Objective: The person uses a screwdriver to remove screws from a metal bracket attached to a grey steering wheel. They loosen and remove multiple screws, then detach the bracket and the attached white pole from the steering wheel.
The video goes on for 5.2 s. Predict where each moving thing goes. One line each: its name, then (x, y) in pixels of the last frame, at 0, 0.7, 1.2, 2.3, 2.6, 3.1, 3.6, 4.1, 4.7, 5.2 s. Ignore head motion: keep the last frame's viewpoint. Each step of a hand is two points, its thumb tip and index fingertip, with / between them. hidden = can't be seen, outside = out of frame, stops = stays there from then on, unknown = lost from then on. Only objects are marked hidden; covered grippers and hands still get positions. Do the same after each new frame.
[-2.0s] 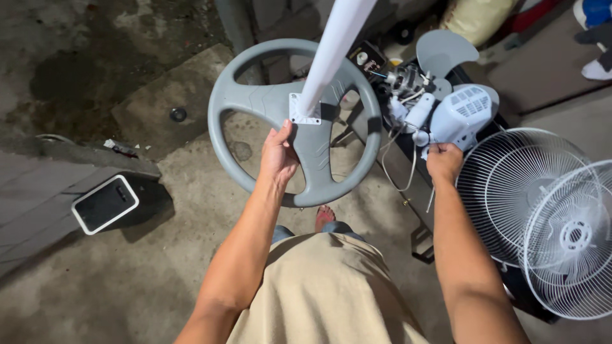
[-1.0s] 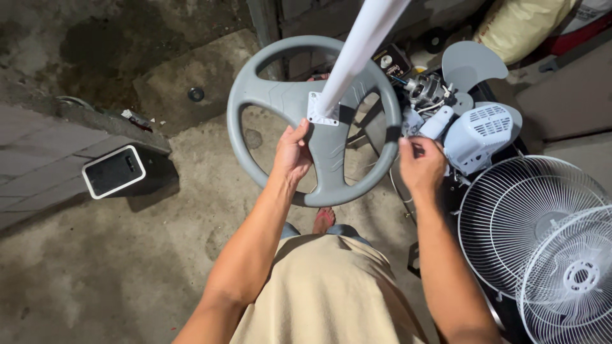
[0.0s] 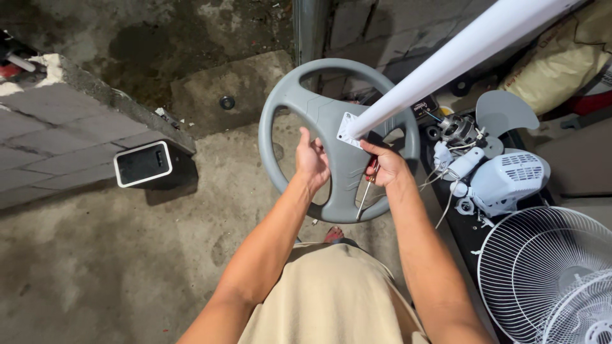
grey steering-wheel-shaped base with white pole: (344, 136) (349, 138) (357, 141) (389, 160) (389, 161) (385, 159) (350, 144) (325, 136) (326, 127) (330, 126)
red-handled screwdriver: (369, 180) (372, 184) (371, 190) (395, 223) (394, 226) (396, 221) (374, 188) (345, 181) (360, 154) (372, 132)
left hand: (303, 129)/(335, 134) (315, 130)/(334, 131) (339, 154)/(345, 146) (473, 187)/(469, 191) (470, 186)/(466, 189) (494, 199)/(493, 195) (346, 158)/(339, 160) (317, 137)/(302, 133) (316, 116)/(315, 109) (328, 109)/(329, 97)
right hand: (362, 142)/(362, 148) (363, 145)/(365, 150) (364, 150)/(364, 155) (422, 172)/(409, 166) (423, 173)/(411, 167) (420, 173)/(409, 168) (356, 149)/(359, 155) (334, 143)/(339, 149) (361, 102)/(366, 104) (347, 118)/(345, 117)

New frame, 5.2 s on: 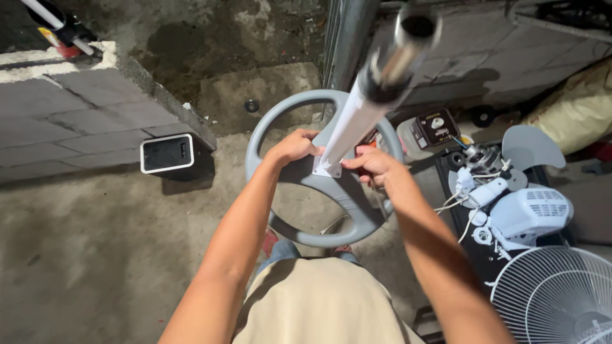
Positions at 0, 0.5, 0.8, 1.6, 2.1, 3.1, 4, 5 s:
grey steering-wheel-shaped base with white pole: (325, 166) (320, 156) stops
red-handled screwdriver: (366, 178) (360, 190) (361, 192) (362, 162) (350, 160) hidden (355, 152) (349, 149)
left hand: (324, 150)/(327, 138) (319, 174)/(293, 172) (329, 171)/(317, 158) (331, 170)/(321, 158) (331, 170)/(319, 157) (333, 169)/(324, 154) (328, 167)/(318, 154) (326, 165)/(316, 150)
right hand: (342, 161)/(341, 159) (341, 157)/(340, 157) (343, 154)/(343, 156) (402, 123)/(397, 141) (377, 123)/(374, 141) (323, 140)/(349, 136) (356, 154)/(356, 133) (343, 159)/(353, 133)

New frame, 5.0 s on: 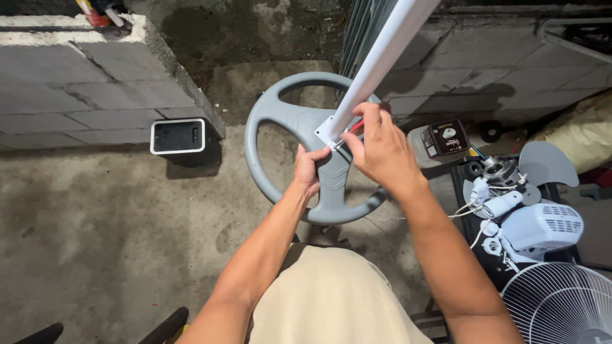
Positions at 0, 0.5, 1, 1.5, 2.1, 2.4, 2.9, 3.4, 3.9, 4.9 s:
left hand: (328, 149)/(320, 135) (327, 147)/(321, 137) (328, 148)/(328, 137) (330, 147)/(328, 134) (330, 141)/(326, 131) stops
right hand: (347, 138)/(360, 112) (345, 136)/(365, 112) (348, 130)/(372, 116) (349, 131)/(357, 121) (348, 135)/(362, 107) (355, 136)/(356, 123) (355, 129)/(378, 116) (352, 132)/(361, 122) (357, 131)/(354, 114) (351, 121)/(367, 115)

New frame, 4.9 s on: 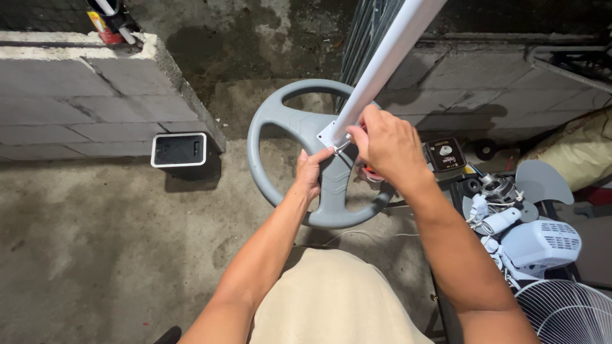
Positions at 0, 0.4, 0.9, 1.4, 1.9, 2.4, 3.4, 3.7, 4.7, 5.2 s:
red-handled screwdriver: (350, 140) (347, 141) (350, 135) (353, 131) (356, 129) (350, 140) (356, 131) (349, 141) (355, 139) (357, 135)
right hand: (351, 130)/(365, 124) (347, 132)/(359, 124) (354, 131)/(354, 120) (346, 136)/(353, 111) (347, 128)/(368, 113) (353, 127)/(367, 121) (354, 136)/(364, 124) (357, 140)/(359, 133) (360, 129)/(381, 127) (366, 137)/(361, 123)

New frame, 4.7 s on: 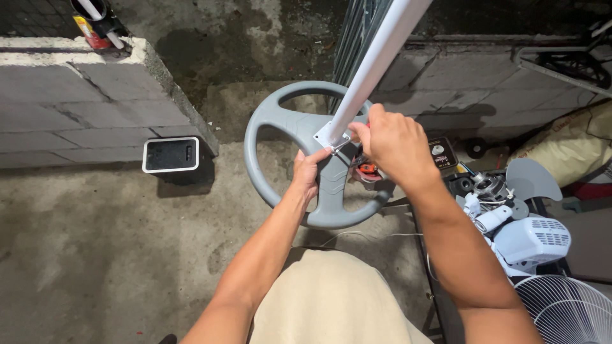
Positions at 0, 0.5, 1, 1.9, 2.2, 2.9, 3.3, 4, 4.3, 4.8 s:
grey steering-wheel-shaped base with white pole: (323, 143) (326, 143) (327, 144) (330, 144) (332, 144) (338, 149) (357, 157) (363, 167) (360, 165) (356, 164)
red-handled screwdriver: (350, 140) (352, 136) (370, 125) (350, 156) (354, 156) (356, 200) (453, 229) (427, 203) (415, 191) (394, 169)
left hand: (330, 149)/(324, 139) (333, 150)/(326, 140) (333, 150)/(327, 141) (333, 151)/(328, 142) (334, 152)/(331, 144) (341, 154)/(335, 145) (358, 163)/(353, 151) (361, 171)/(357, 162) (356, 164)/(355, 159) (332, 155)/(351, 161)
right hand: (355, 129)/(375, 127) (361, 137)/(356, 124) (369, 120)/(376, 107) (337, 157)/(341, 150) (345, 153)/(347, 146) (340, 201)/(340, 197) (439, 220)/(445, 218) (447, 256)/(453, 259) (448, 241)/(455, 247) (363, 171)/(394, 148)

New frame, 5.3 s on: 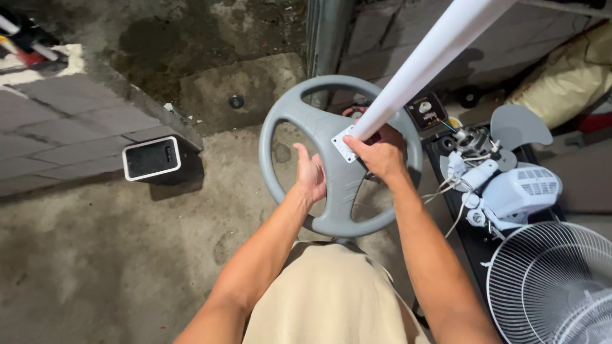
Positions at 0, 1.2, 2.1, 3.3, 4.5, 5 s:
red-handled screwdriver: hidden hidden (382, 154) (370, 143) (367, 143) (367, 136)
left hand: (294, 143)/(343, 145) (326, 153)/(347, 153) (333, 147)/(347, 153) stops
right hand: (347, 139)/(359, 120) (343, 150)/(353, 134) (374, 138)/(396, 135) (356, 148)/(364, 129) (355, 148)/(363, 129) (358, 141)/(368, 121)

